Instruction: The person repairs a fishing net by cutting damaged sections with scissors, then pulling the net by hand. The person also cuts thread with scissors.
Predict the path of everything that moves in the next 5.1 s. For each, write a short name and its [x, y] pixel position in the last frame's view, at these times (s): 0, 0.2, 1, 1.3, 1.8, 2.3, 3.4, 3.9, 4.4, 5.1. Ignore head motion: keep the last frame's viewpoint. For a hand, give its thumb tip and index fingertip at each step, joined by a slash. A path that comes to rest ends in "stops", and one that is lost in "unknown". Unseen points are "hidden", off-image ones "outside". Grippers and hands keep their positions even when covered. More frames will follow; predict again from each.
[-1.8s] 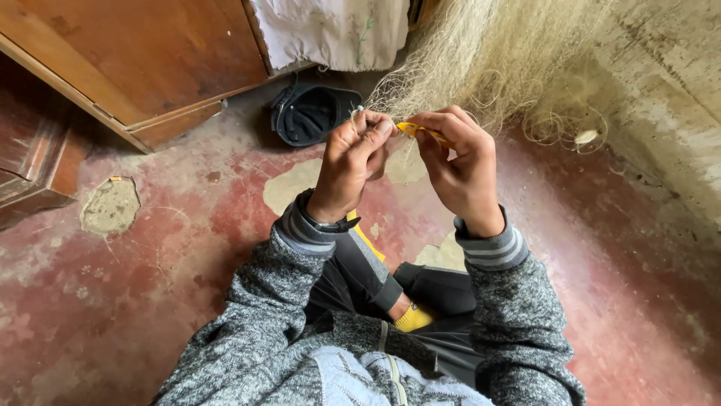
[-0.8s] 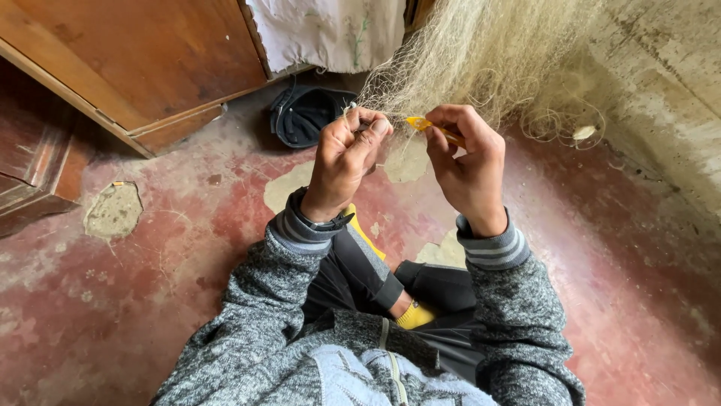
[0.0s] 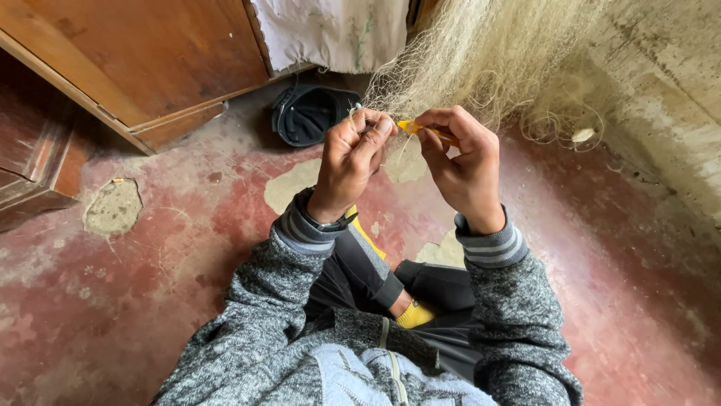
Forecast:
yellow netting needle: [419, 130] [421, 128] [521, 129] [447, 146] [463, 172] hidden [473, 208] [473, 373] [478, 379] [478, 379]
pale fishing net: [490, 61] [490, 61] [481, 59] [485, 65] [480, 67] [483, 72] [479, 64] [467, 49] [476, 52] [503, 57]
left hand: [385, 122]/[394, 130] [394, 123]/[402, 132] [392, 127]/[397, 140] [391, 139]/[399, 138] [393, 145]/[401, 137] [395, 151]/[408, 151] [373, 118]/[387, 117] [365, 112]/[373, 122] [386, 118]/[395, 126] [416, 136]/[425, 144]
right hand: [421, 126]/[417, 123] [416, 127]/[413, 115] [513, 120]/[502, 119] [431, 156]/[419, 146] [441, 174]/[421, 166] [403, 223]/[381, 219] [462, 212]/[453, 198] [421, 281]/[415, 275] [567, 280]/[601, 236] [544, 295]/[546, 289]

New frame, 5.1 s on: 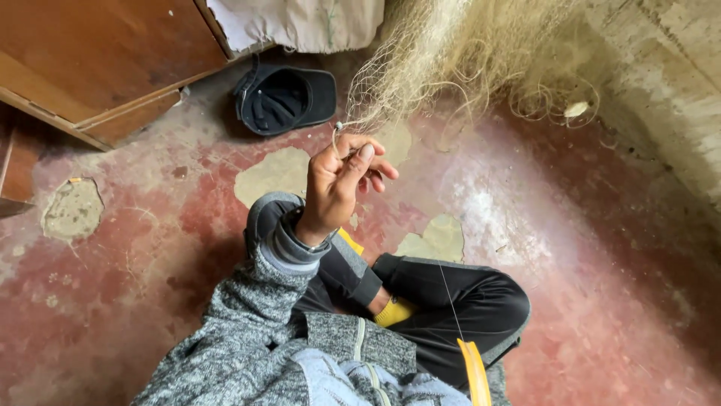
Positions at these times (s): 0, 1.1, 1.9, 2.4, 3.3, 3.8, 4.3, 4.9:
black-handled scissors: hidden [598, 326] [374, 156] [372, 152] [386, 175] [371, 182] [363, 185] [361, 188]
pale fishing net: [467, 51] [416, 62] [383, 62] [379, 57] [377, 56] [376, 60] [379, 61] [382, 61]
left hand: [368, 149]/[382, 156] [344, 134]/[347, 152] [332, 139]/[339, 155] [331, 136]/[340, 151] [327, 136]/[338, 147] stops
right hand: [532, 279]/[534, 272] [569, 320]/[588, 326] [372, 175]/[379, 143] [370, 174]/[374, 141] [392, 201]/[390, 162] [377, 211]/[373, 172] [366, 220]/[364, 178] [361, 222]/[360, 181]

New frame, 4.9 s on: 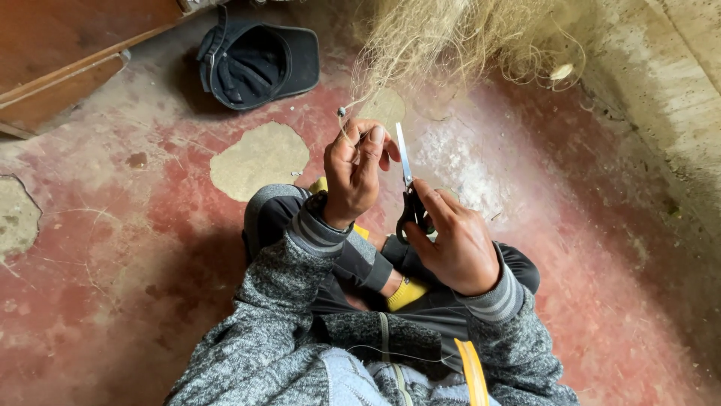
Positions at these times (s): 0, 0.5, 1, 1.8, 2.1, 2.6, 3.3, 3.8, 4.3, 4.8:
black-handled scissors: [409, 186] [409, 183] [410, 177] [406, 177] [412, 186] [433, 170] [433, 163] [489, 208] [524, 331] [538, 379]
pale fishing net: [460, 36] [464, 38] [464, 38] [465, 35] [463, 34] [462, 35] [458, 34] [466, 36] [513, 71] [555, 96]
left hand: [376, 129]/[387, 144] [379, 130]/[388, 147] [380, 131]/[389, 148] [377, 131]/[389, 148] [375, 130]/[387, 148] [378, 135]/[386, 147] [377, 136]/[385, 148] [360, 118]/[371, 126] [381, 116]/[394, 114] [419, 134]/[430, 132]
right hand: [410, 225]/[411, 179] [408, 222]/[411, 179] [401, 212]/[410, 172] [399, 211]/[408, 172] [407, 221]/[415, 179] [441, 202]/[440, 159] [446, 195]/[440, 153] [475, 237]/[495, 193] [551, 344]/[516, 296] [554, 367]/[539, 347]

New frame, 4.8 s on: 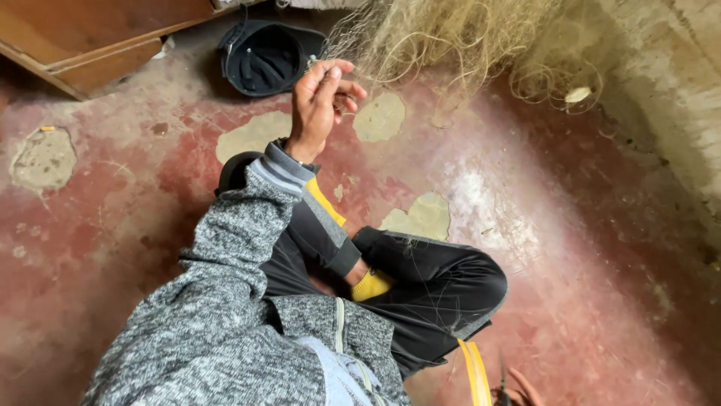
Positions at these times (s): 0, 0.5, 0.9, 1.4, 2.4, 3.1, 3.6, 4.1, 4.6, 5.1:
yellow netting needle: [474, 372] [474, 372] [474, 372] [451, 362] [503, 149] [533, 179] [530, 184] stops
black-handled scissors: [504, 386] [524, 225] [467, 210] [452, 170] stops
pale fishing net: [462, 38] [451, 46] [433, 29] [416, 21] [410, 28] [454, 14] [456, 18] [449, 15] stops
left hand: [338, 71]/[351, 72] [333, 62]/[347, 64] [314, 60]/[335, 59] [309, 68]/[334, 69] [298, 66]/[314, 83] [331, 47]/[339, 61] [360, 70]/[367, 74] [338, 49]/[341, 66] [345, 50]/[354, 63] [344, 51]/[359, 55]
right hand: [522, 374]/[513, 355] [510, 240]/[537, 217] [475, 225]/[471, 209] [386, 338]/[395, 291] [488, 137]/[492, 127] [528, 143]/[523, 137] [525, 149]/[517, 141] stops

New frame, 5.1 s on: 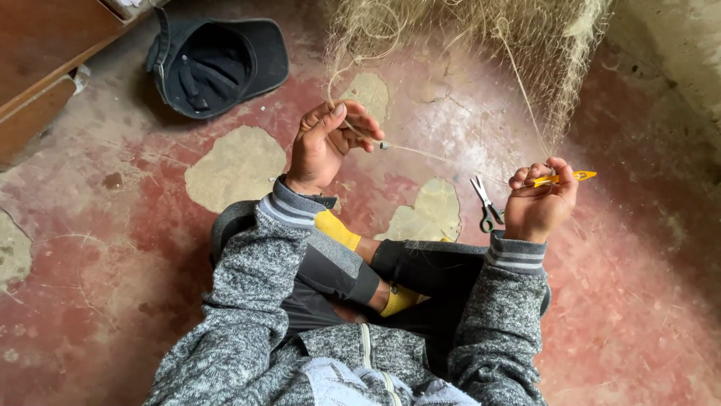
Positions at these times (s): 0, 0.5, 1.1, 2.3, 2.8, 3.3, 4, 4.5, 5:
yellow netting needle: [559, 178] [552, 174] [540, 178] [491, 187] [548, 197] [554, 199] [561, 198] [563, 198] [570, 202]
pale fishing net: [467, 32] [471, 31] [439, 24] [465, 35] [492, 39] [504, 35] [507, 37] [500, 33] [514, 29]
left hand: [342, 108]/[362, 110] [339, 108]/[349, 124] [344, 111]/[365, 116] [337, 111]/[346, 112] [343, 109]/[351, 106] [308, 93]/[313, 90] [341, 99]/[351, 122] [321, 101]/[345, 105] [342, 127]/[347, 122]
right hand: [568, 170]/[552, 163] [556, 165]/[540, 158] [537, 169]/[528, 152] [502, 169]/[484, 173] [569, 181]/[548, 181] [574, 182]/[555, 178] [584, 180]/[567, 174] [588, 180]/[569, 170] [595, 186]/[581, 172]

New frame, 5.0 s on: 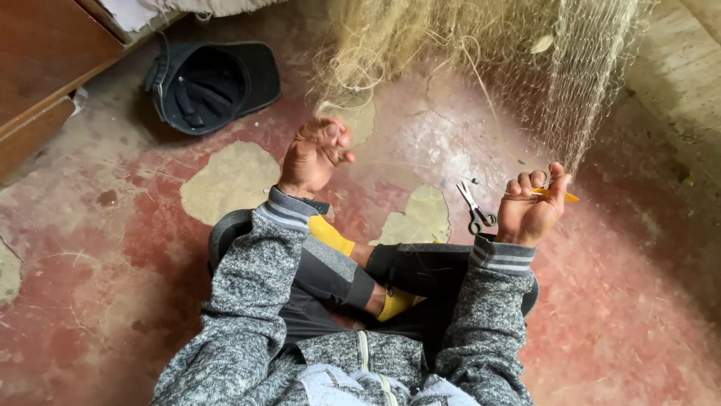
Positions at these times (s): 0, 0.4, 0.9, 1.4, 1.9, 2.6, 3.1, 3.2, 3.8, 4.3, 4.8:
yellow netting needle: [549, 194] [548, 194] [537, 187] [480, 188] [484, 191] [478, 185] [471, 182] [470, 181] [477, 182] [482, 179] [437, 374]
pale fishing net: [484, 39] [480, 41] [463, 42] [440, 46] [435, 44] [429, 44] [429, 43] [428, 43] [431, 43] [432, 43] [420, 42]
left hand: [334, 131]/[339, 126] [336, 124]/[336, 124] [357, 154]/[373, 147] [339, 141]/[339, 153] [349, 152]/[367, 140] [327, 155]/[337, 162] [313, 148]/[324, 165] [314, 152]/[329, 165] [300, 142]/[323, 167] [316, 146]/[341, 161] [299, 127]/[316, 143]
right hand: [569, 178]/[555, 166] [569, 179]/[553, 165] [559, 177]/[529, 158] [457, 205]/[435, 167] [476, 189]/[465, 192] [475, 174]/[466, 180] [467, 171]/[458, 176] [466, 171]/[455, 176] [488, 165]/[460, 184] [491, 160]/[464, 143] [392, 339]/[380, 313]

